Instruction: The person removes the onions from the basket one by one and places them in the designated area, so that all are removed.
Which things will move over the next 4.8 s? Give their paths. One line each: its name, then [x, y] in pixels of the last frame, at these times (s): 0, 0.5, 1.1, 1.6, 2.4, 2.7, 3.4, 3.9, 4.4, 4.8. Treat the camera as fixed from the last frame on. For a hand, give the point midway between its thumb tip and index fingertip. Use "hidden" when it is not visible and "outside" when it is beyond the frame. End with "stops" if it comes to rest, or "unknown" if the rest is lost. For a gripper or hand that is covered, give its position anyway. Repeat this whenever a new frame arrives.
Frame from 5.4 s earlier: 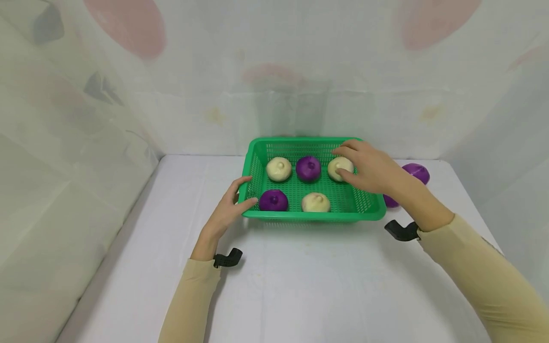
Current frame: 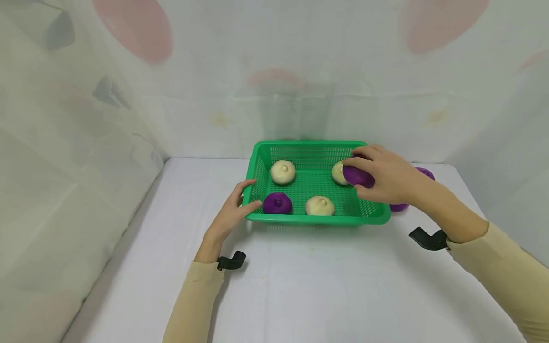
purple onion: [359, 174] [381, 173] [411, 174] [426, 179] [431, 194] [430, 198] [426, 203] [425, 203] [431, 205] [431, 205]
right hand: [347, 175] [369, 175] [398, 175] [414, 178] [419, 194] [418, 198] [414, 204] [413, 203] [415, 191] [403, 191]

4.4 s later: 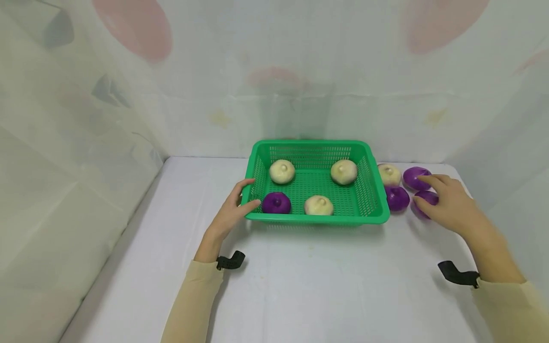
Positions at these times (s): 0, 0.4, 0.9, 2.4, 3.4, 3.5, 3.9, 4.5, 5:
left hand: [250, 190] [250, 190] [249, 190] [249, 191] [250, 191] [249, 191] [247, 190] [273, 194] [277, 201]
right hand: [413, 190] [401, 190] [380, 193] [367, 195] stops

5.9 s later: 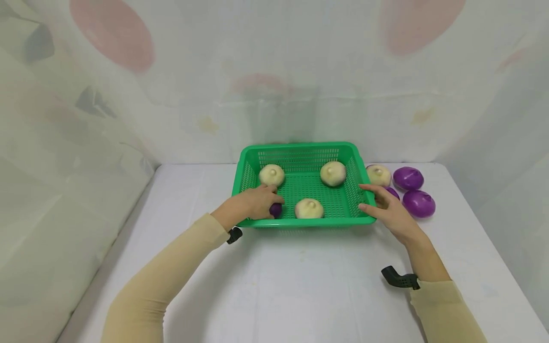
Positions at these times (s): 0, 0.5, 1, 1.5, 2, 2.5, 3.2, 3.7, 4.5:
purple onion: [270, 208] [270, 201] [267, 193] [253, 186] [233, 173] [217, 170] [218, 169] [223, 175] [229, 178]
left hand: [274, 211] [272, 206] [268, 197] [254, 190] [233, 178] [217, 172] [216, 170] [221, 175] [230, 176]

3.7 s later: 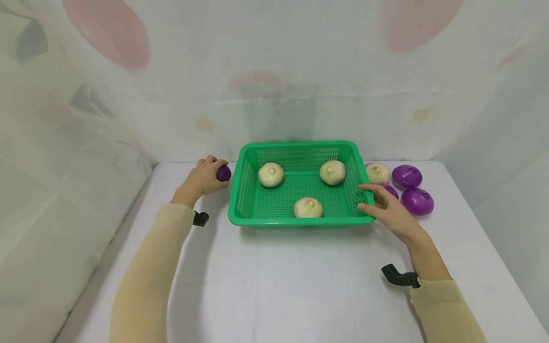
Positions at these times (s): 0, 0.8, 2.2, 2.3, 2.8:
left hand: [220, 173] [229, 174] [238, 149] [243, 148] [263, 147]

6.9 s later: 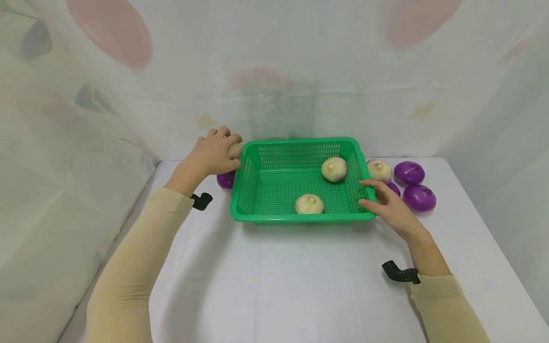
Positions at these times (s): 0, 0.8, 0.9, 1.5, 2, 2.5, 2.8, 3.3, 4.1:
white onion: [232, 150] [208, 158] [206, 159] [203, 172] [205, 177] stops
left hand: [232, 150] [207, 159] [206, 160] [203, 171] [205, 176] [206, 178] [204, 178] [202, 168] [215, 153]

